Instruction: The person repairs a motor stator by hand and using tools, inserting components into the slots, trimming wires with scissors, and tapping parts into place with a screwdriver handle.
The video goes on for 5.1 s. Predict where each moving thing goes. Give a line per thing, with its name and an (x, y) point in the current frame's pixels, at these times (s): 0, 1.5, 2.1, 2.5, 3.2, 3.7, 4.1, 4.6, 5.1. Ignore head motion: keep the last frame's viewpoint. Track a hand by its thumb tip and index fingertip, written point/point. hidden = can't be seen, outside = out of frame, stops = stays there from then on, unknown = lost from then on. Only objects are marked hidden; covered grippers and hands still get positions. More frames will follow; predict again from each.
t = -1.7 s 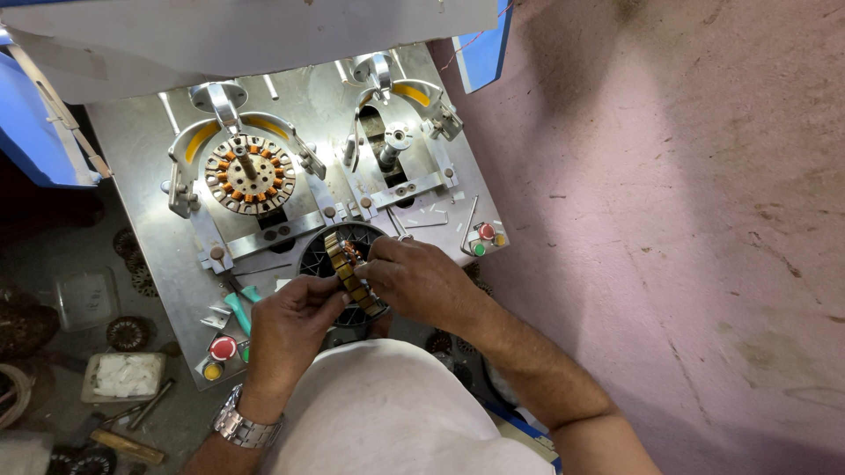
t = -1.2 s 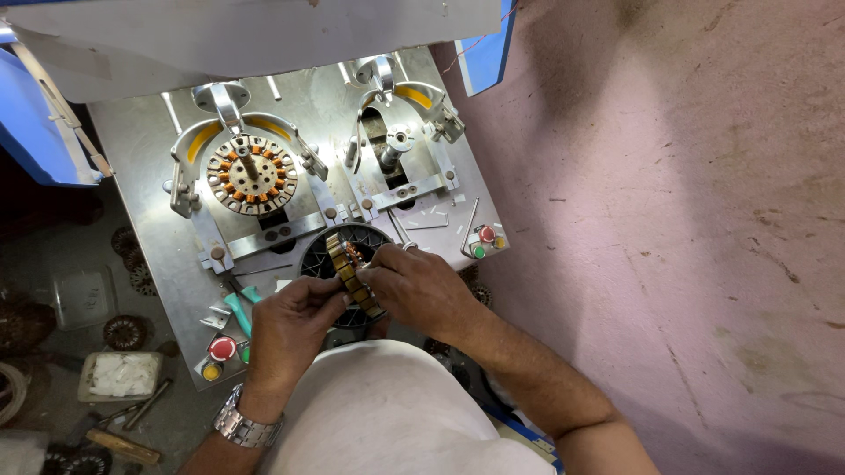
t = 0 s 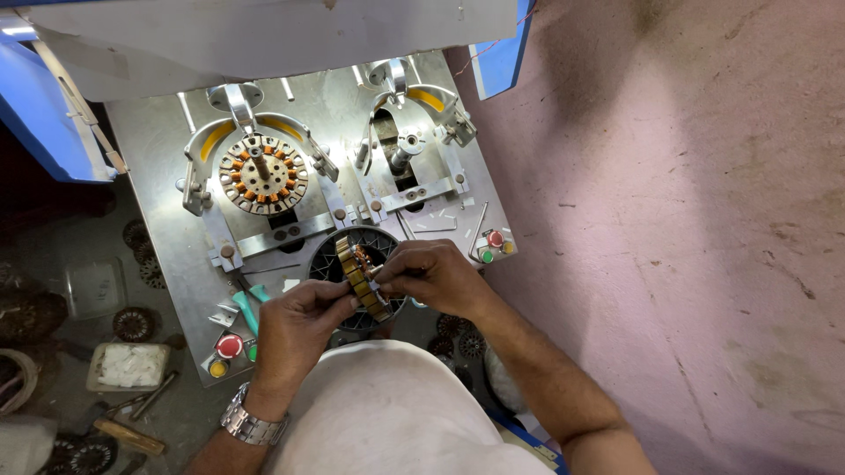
copper-wound motor stator with shaft: (362, 278) (359, 278) (362, 280) (364, 281) (363, 286) (360, 292) stops
left hand: (351, 301)/(348, 288) (351, 298)/(347, 286) (355, 305)/(357, 269) (353, 308)/(355, 272) (357, 312)/(358, 278) (357, 318)/(356, 285) stops
right hand: (383, 286)/(378, 279) (380, 288)/(366, 257) (379, 287)/(365, 248) (379, 282)/(370, 241) (381, 292)/(365, 255) (383, 302)/(368, 253) (401, 277)/(389, 243) (379, 297)/(364, 259) (380, 301)/(366, 267)

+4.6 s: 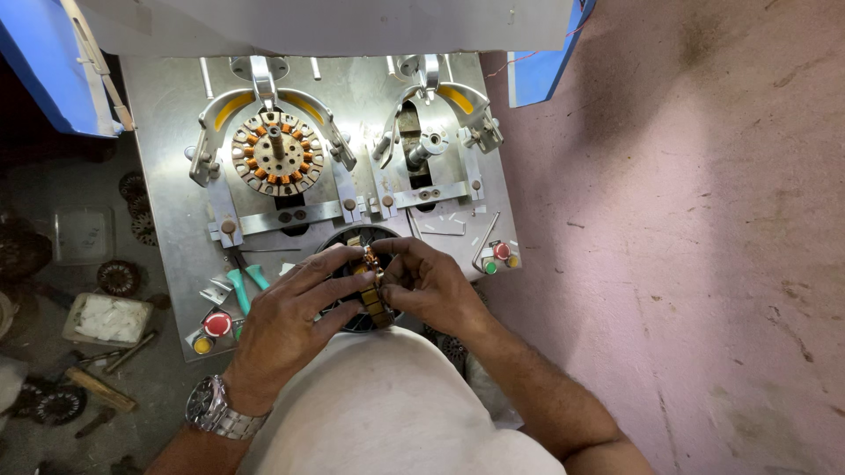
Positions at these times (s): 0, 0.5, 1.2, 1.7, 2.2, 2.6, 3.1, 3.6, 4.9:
right hand: (385, 291)/(376, 250) (386, 295)/(377, 258) (399, 302)/(387, 245) (391, 298)/(382, 239) (389, 291)/(390, 232) (416, 262)/(419, 217) (389, 289)/(382, 241) (386, 293)/(381, 250) (388, 295)/(386, 287)

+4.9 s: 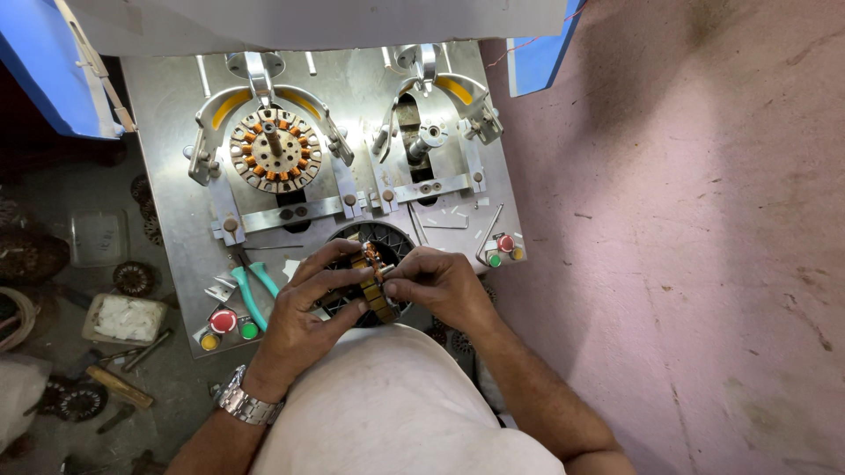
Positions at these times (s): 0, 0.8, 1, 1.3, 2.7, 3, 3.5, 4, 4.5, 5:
copper-wound motor stator with shaft: (372, 281) (370, 276) (378, 276) (390, 278) (394, 290) (386, 285) stops
green-handled screwdriver: hidden hidden hidden (431, 246) (447, 259) (504, 254) (591, 272) (579, 303) (555, 289) (586, 300)
left hand: (365, 309)/(369, 272) (365, 300)/(367, 262) (361, 299)/(370, 263) (351, 314)/(393, 281) (362, 347)/(430, 263) (377, 338)/(413, 251) (396, 339)/(403, 250) (380, 302)/(403, 254) stops
right hand: (389, 288)/(387, 280) (390, 284)/(391, 282) (426, 266)/(425, 260) (447, 255)/(450, 246) (417, 275)/(414, 262) (440, 276)/(440, 268) (417, 313)/(439, 295) (404, 324)/(425, 310) (400, 305)/(422, 290) (410, 309)/(436, 300)

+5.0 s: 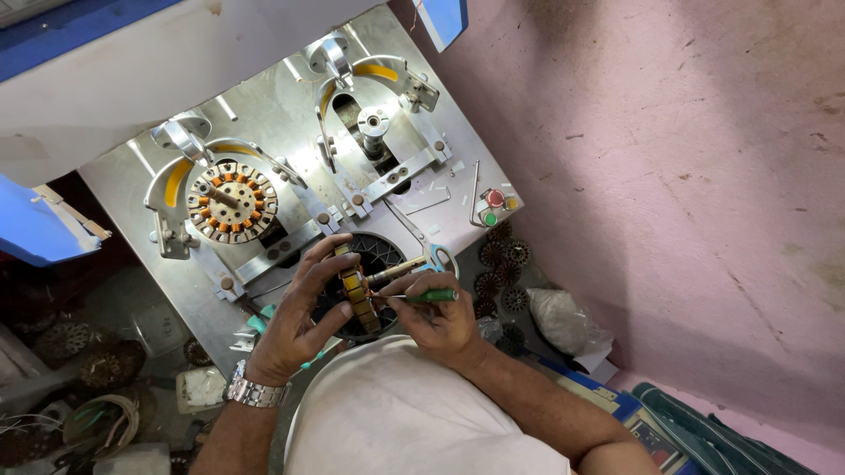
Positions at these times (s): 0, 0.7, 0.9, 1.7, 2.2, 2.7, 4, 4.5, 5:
green-handled screwdriver: (425, 297) (373, 276) (358, 281) (380, 254) (388, 256) (383, 274) (405, 267) (406, 269) (433, 220)
left hand: (351, 309)/(356, 258) (369, 330)/(332, 273) (370, 330)/(338, 291) (363, 329)/(338, 298) (365, 331)/(339, 299) (364, 333)/(340, 300) (367, 333)/(342, 300) (369, 334)/(343, 296) (372, 333)/(339, 293)
right hand: (394, 305)/(412, 288) (369, 286)/(370, 259) (364, 296)/(359, 270) (369, 268)/(374, 246) (375, 271)/(377, 255) (373, 287)/(379, 264) (390, 281)/(393, 261) (388, 284)/(392, 269) (418, 238)/(422, 223)

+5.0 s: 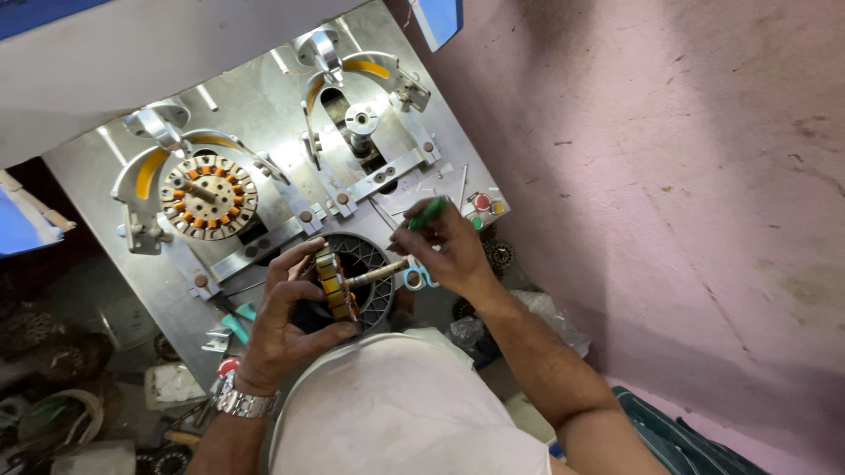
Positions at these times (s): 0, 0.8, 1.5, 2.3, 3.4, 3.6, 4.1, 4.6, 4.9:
copper-wound motor stator with shaft: (335, 285) (333, 291) (349, 288) (345, 292) (349, 291) (349, 291) (347, 292) (356, 287) (362, 282)
green-handled screwdriver: (420, 219) (432, 208) stops
left hand: (356, 332)/(323, 291) (350, 345)/(335, 278) (333, 303)/(344, 270) (333, 305)/(343, 273) (337, 309)/(345, 270) (343, 318)/(347, 271) (343, 316)/(349, 269) (350, 308)/(355, 259) (358, 305)/(361, 254)
right hand: (405, 236)/(409, 221) (414, 238)/(421, 227) (431, 249)/(431, 236) (368, 303)/(360, 288) (368, 303)/(360, 288) (369, 303)/(361, 290) (363, 306)/(358, 291) (376, 297)/(374, 288) (384, 290)/(381, 281)

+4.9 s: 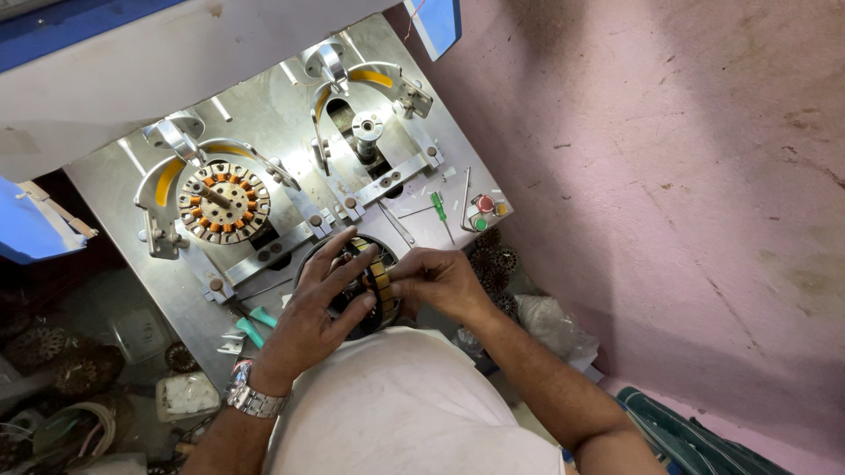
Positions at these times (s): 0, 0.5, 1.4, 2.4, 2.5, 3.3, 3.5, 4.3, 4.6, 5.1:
copper-wound motor stator with shaft: (374, 280) (369, 282) (364, 282) (337, 285) (333, 284) (347, 290) stops
green-handled screwdriver: (441, 212) (441, 212) (441, 212) (441, 212) (441, 212) (434, 214) (445, 212) (403, 313) (395, 275) (419, 289)
left hand: (371, 301)/(372, 251) (366, 301)/(362, 284) (358, 295)/(357, 288) (365, 327)/(324, 244) (363, 320)/(318, 242) (357, 335)/(330, 246) (347, 322)/(331, 247) stops
right hand: (395, 289)/(392, 280) (393, 288)/(391, 282) (385, 286)/(383, 262) (385, 258)/(376, 246) (409, 233)/(401, 223) (442, 232)/(446, 210) (442, 228)/(443, 223) (379, 314)/(382, 301) (380, 298)/(385, 282) (392, 304)/(400, 293)

